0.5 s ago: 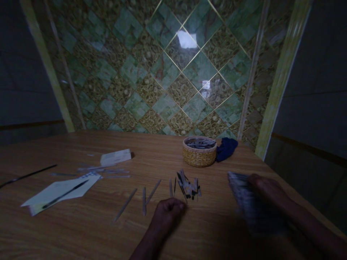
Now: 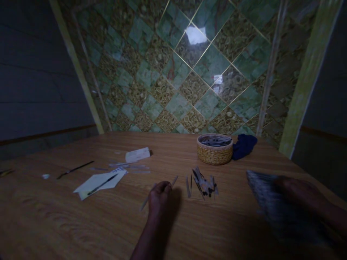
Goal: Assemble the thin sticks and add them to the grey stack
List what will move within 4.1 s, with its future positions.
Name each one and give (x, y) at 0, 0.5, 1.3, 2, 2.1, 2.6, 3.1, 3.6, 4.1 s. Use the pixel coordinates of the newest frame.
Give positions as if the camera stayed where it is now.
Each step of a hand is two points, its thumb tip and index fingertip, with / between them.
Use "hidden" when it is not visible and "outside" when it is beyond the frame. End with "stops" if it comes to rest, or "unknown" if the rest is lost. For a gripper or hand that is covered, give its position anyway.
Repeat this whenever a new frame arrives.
translucent grey pen barrel: hidden hidden (167, 186) (170, 188) (171, 188) (175, 186) (174, 187) (179, 190) (184, 190)

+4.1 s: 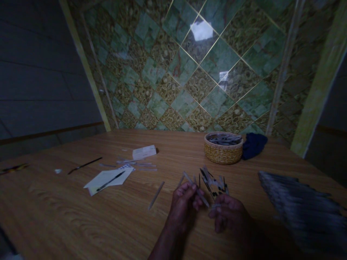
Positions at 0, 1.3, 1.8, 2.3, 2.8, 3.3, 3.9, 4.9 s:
translucent grey pen barrel: (196, 189) (210, 203) (216, 206) (218, 204) (218, 202) (217, 203) (201, 200) (194, 190)
small translucent pen tip: (213, 210) (214, 220) hidden hidden hidden hidden hidden hidden
left hand: (197, 185)/(197, 191) (217, 208)/(212, 213) (220, 215)/(214, 218) (219, 216)/(215, 220) (222, 215)/(220, 219) (223, 214)/(220, 221) (206, 194)/(203, 197) (198, 192)/(197, 197)
right hand: (215, 208)/(217, 206) (214, 226)/(212, 227) (215, 221)/(215, 226) unknown

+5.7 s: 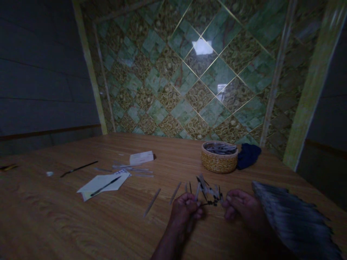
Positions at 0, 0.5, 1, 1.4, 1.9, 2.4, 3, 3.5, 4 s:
translucent grey pen barrel: (196, 197) (199, 200) (206, 205) (208, 207) (210, 207) (203, 202) (202, 200) (208, 203) (209, 205)
thin black ink refill: (211, 203) (218, 189) (228, 187) (226, 190) (224, 192) hidden hidden hidden hidden
left hand: (202, 201)/(195, 201) (205, 203)/(199, 202) (210, 211)/(205, 211) (211, 215)/(208, 214) (211, 215)/(210, 215) (205, 206)/(204, 206) (203, 204)/(203, 207) (207, 208)/(207, 210) (209, 211)/(208, 213)
right hand: (227, 196)/(228, 199) (229, 179)/(229, 185) (239, 173)/(239, 181) (236, 175)/(237, 184) (232, 178)/(234, 187) (219, 196)/(218, 202) (215, 203)/(214, 206) (224, 196)/(220, 195) (225, 198)/(222, 197)

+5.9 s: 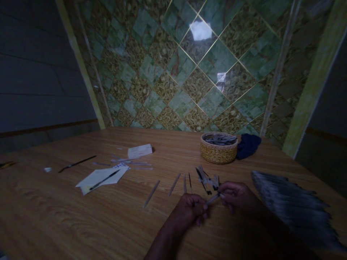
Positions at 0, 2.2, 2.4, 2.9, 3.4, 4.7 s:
left hand: (210, 206)/(207, 214) (207, 211)/(200, 215) (206, 211)/(200, 215) (205, 211)/(201, 216) (204, 209)/(206, 209) (205, 207)/(207, 210)
right hand: (219, 195)/(218, 194) (217, 196)/(221, 202) stops

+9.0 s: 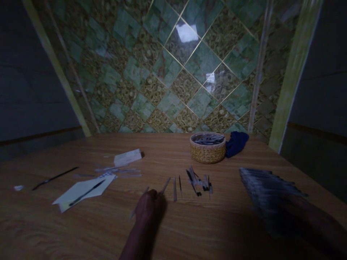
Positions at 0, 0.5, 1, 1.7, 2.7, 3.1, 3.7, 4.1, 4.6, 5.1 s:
translucent grey pen barrel: (165, 186) (166, 188) (173, 184) (195, 210) (175, 207) (175, 205) (175, 203) (180, 202) (184, 202) (187, 204)
thin black ink refill: hidden hidden hidden hidden (191, 189) (191, 189) (190, 191) (188, 180) (190, 179) (188, 185)
left hand: (162, 194)/(160, 202) (163, 197)/(162, 201) (169, 194)/(170, 198) (192, 203)/(193, 208) (181, 191)/(180, 194) (181, 191)/(180, 194) (181, 192)/(180, 195) (184, 195)/(185, 196) (188, 198)/(189, 200) (191, 200)/(191, 203)

